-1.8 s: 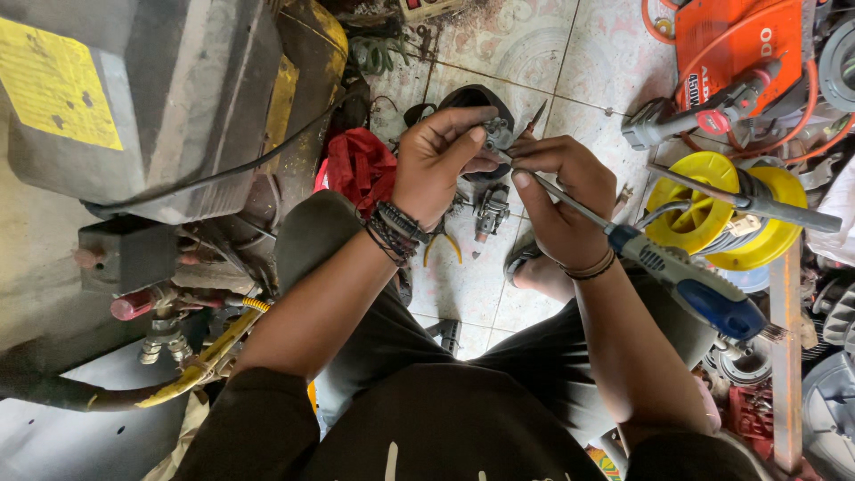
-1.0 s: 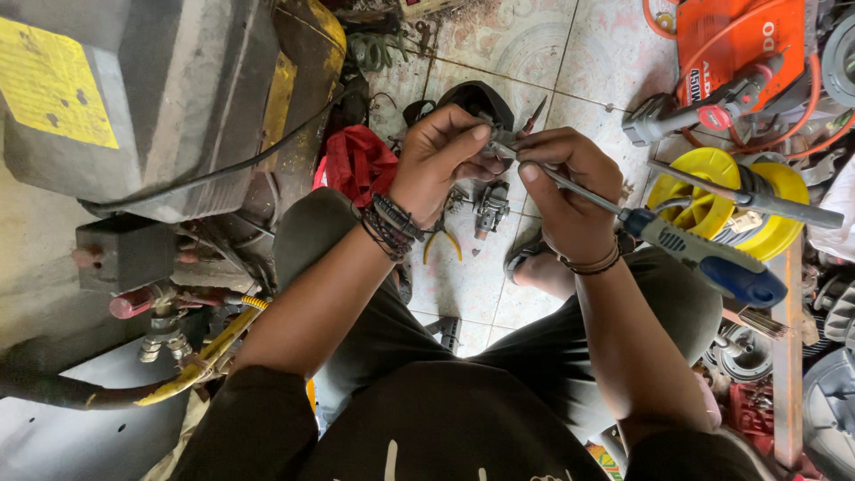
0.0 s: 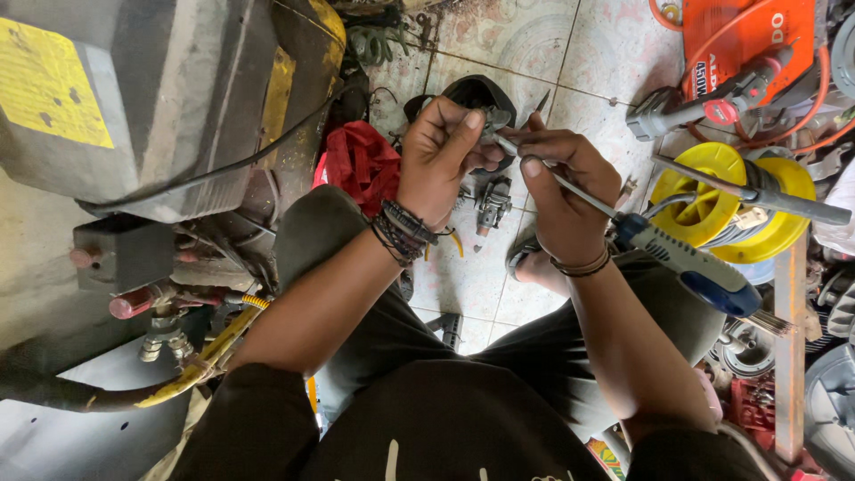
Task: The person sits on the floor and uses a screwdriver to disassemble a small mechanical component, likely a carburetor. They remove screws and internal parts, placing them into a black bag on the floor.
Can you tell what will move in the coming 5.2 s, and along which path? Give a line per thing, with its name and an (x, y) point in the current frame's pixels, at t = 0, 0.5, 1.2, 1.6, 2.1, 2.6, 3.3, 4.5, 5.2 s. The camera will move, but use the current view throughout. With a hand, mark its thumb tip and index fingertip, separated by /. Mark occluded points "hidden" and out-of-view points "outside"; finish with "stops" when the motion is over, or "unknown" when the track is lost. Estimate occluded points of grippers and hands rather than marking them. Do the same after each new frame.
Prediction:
blue and grey handled screwdriver: (633, 230) (635, 214) (634, 214) (638, 212) (640, 205) (633, 217) (632, 217) (644, 202) (650, 210)
left hand: (477, 117)/(475, 124) (477, 117)/(475, 124) (476, 116)/(476, 119) (483, 120)/(496, 100) (483, 122)/(496, 106) (480, 121)/(491, 108) (480, 122)/(491, 110) (486, 136)/(502, 115) (487, 136)/(495, 119)
right hand: (528, 157)/(523, 156) (540, 146)/(533, 144) (546, 147)/(538, 148) (549, 145)/(541, 146) (542, 151)/(538, 148) stops

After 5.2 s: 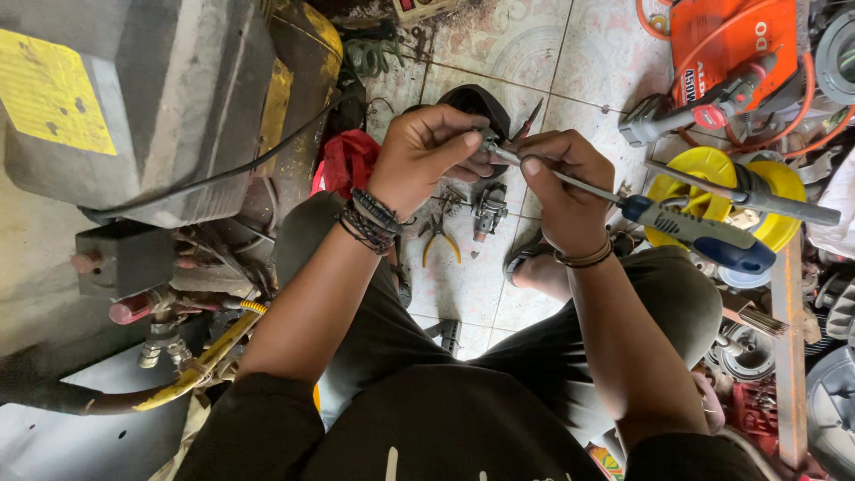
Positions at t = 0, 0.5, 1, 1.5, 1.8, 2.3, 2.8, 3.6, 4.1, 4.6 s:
blue and grey handled screwdriver: (636, 208) (628, 233) (616, 245) (590, 252) (598, 248) (629, 239) (617, 234) (664, 167) (628, 174) (619, 177)
small grey metal carburetor part: (486, 143) (488, 140) (492, 136) (490, 132) (490, 126) (486, 134) (476, 136) hidden hidden hidden
left hand: (478, 139)/(486, 124) (476, 135)/(490, 119) (478, 132)/(492, 116) (469, 131)/(481, 111) (468, 132)/(482, 111) (467, 139)/(480, 122) (454, 132)/(469, 122) (499, 147)/(497, 166) (458, 174)/(444, 179) (435, 203)/(438, 204)
right hand: (528, 154)/(524, 155) (519, 164)/(519, 162) (520, 166)/(516, 164) (505, 170)/(501, 164) (511, 166)/(505, 159) (532, 162)/(529, 159) (512, 164)/(512, 162) (553, 147)/(546, 155) (519, 148)/(514, 148) (511, 149)/(506, 151)

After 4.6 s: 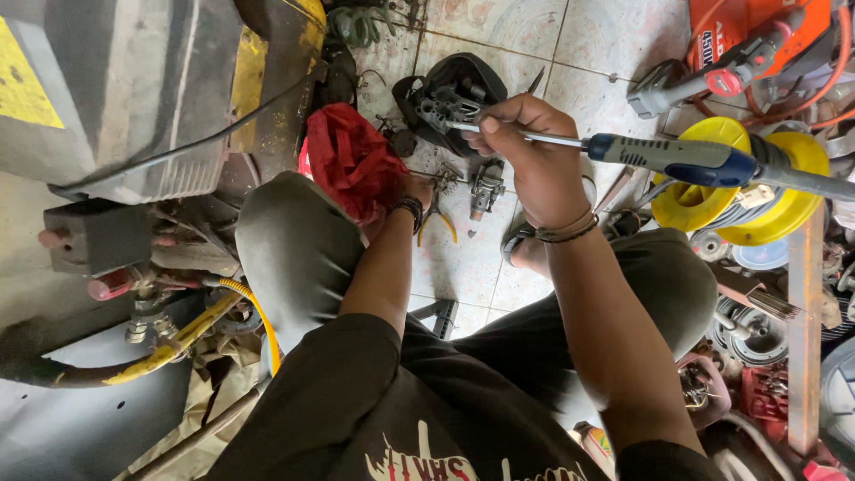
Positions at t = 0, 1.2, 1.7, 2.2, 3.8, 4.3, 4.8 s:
blue and grey handled screwdriver: (601, 147) (600, 152) (589, 125) (605, 127) (600, 129) stops
left hand: (433, 181)/(436, 181) (432, 207)/(433, 201) (425, 234)/(425, 212) (427, 212)/(419, 215) (366, 233)/(382, 213) (392, 169)/(359, 167) (411, 205)/(414, 191)
right hand: (484, 118)/(481, 121) (485, 116)/(479, 119) (502, 89)/(500, 94) (517, 86)/(513, 89) (510, 88)/(505, 93) (510, 87)/(506, 91) (510, 94)/(505, 97)

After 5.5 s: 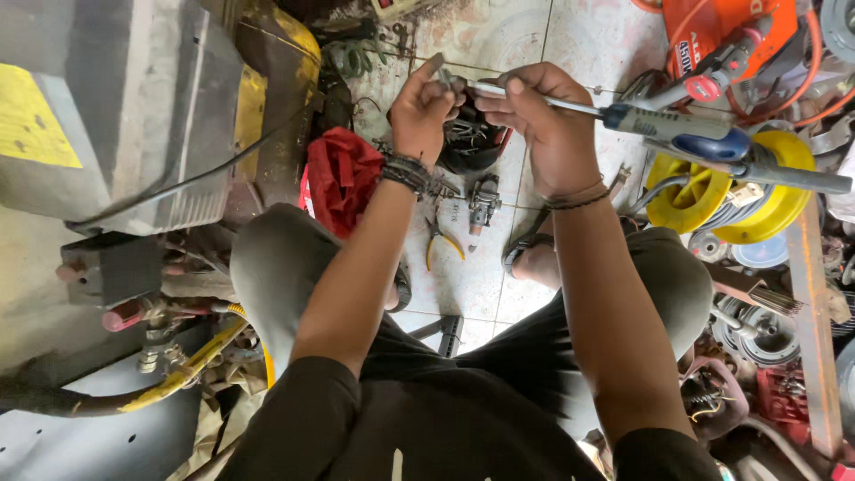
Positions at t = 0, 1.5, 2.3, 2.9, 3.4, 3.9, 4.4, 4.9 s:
blue and grey handled screwdriver: (616, 116) (607, 220) (620, 193) (629, 182) (632, 177) (633, 180) (636, 182) (630, 186)
small grey metal carburetor part: (448, 81) (469, 128) (467, 144) stops
left hand: (452, 97)/(434, 61) (459, 124)/(473, 95) (458, 138)/(478, 124) stops
right hand: (510, 85)/(507, 90) (487, 143)/(484, 142) (489, 152)/(479, 156) (497, 152)/(489, 155) (500, 148)/(493, 152) (502, 148)/(494, 151) (502, 147)/(494, 150) (495, 151)/(490, 153)

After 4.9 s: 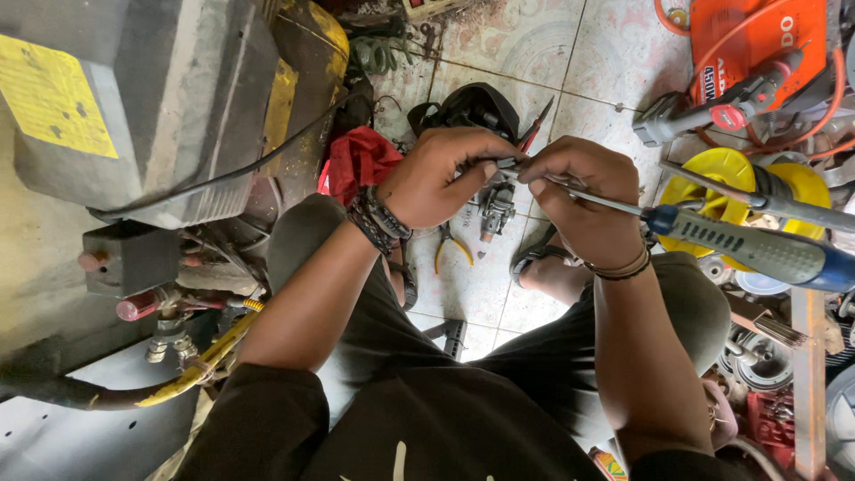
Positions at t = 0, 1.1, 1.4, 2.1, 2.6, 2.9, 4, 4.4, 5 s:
blue and grey handled screwdriver: (673, 223) (631, 269) (619, 268) (611, 266) (620, 265) (602, 270) (591, 271) (587, 273) (603, 266)
small grey metal carburetor part: (506, 168) (510, 148) (508, 146) (506, 142) (502, 142) (499, 138) (501, 140) (512, 149) (497, 134)
left hand: (494, 160)/(519, 154) (499, 151)/(517, 129) (497, 148)/(516, 129) (494, 146)/(512, 129) (493, 149)/(508, 131) (490, 147)/(504, 131) (491, 145)/(506, 131) (495, 151)/(509, 135) (488, 142)/(507, 124)
right hand: (534, 176)/(530, 178) (537, 171)/(525, 175) (535, 172)/(521, 175) (544, 155)/(524, 156) (533, 166)/(523, 173) (529, 164)/(511, 169) (526, 159)/(509, 165) (530, 162)/(513, 165) (526, 164)/(516, 170)

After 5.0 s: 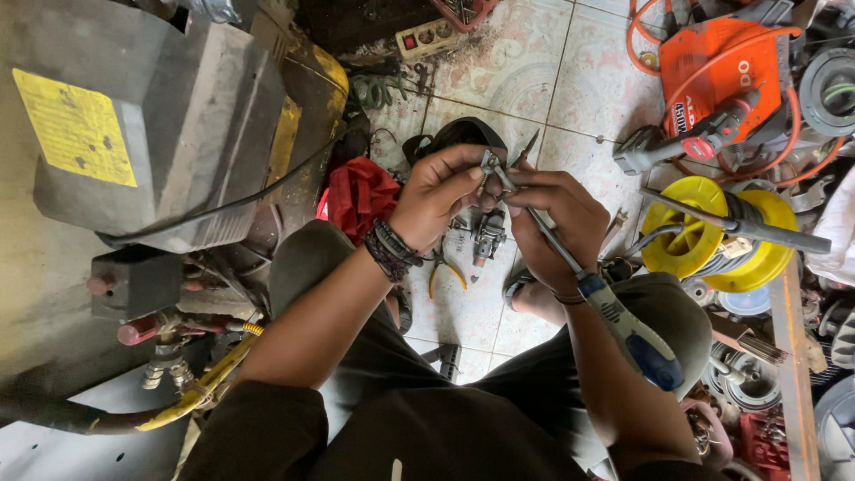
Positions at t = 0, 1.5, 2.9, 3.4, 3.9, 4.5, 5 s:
blue and grey handled screwdriver: (589, 283) (590, 290) (569, 284) (597, 287) (616, 261) (581, 226) (523, 190)
small grey metal carburetor part: (489, 164) (471, 173) (479, 178) (484, 177) (487, 177) hidden hidden
left hand: (481, 171)/(498, 155) (458, 150)/(488, 188) (463, 156)/(475, 187) (469, 157)/(473, 196) (475, 168)/(479, 198) (470, 144)/(480, 164) (437, 151)/(455, 127)
right hand: (515, 191)/(507, 197) (509, 205)/(504, 213) (506, 193)/(497, 196) (511, 201)/(508, 207) (519, 197)/(518, 201) (530, 156)/(520, 145) (499, 194)/(493, 190)

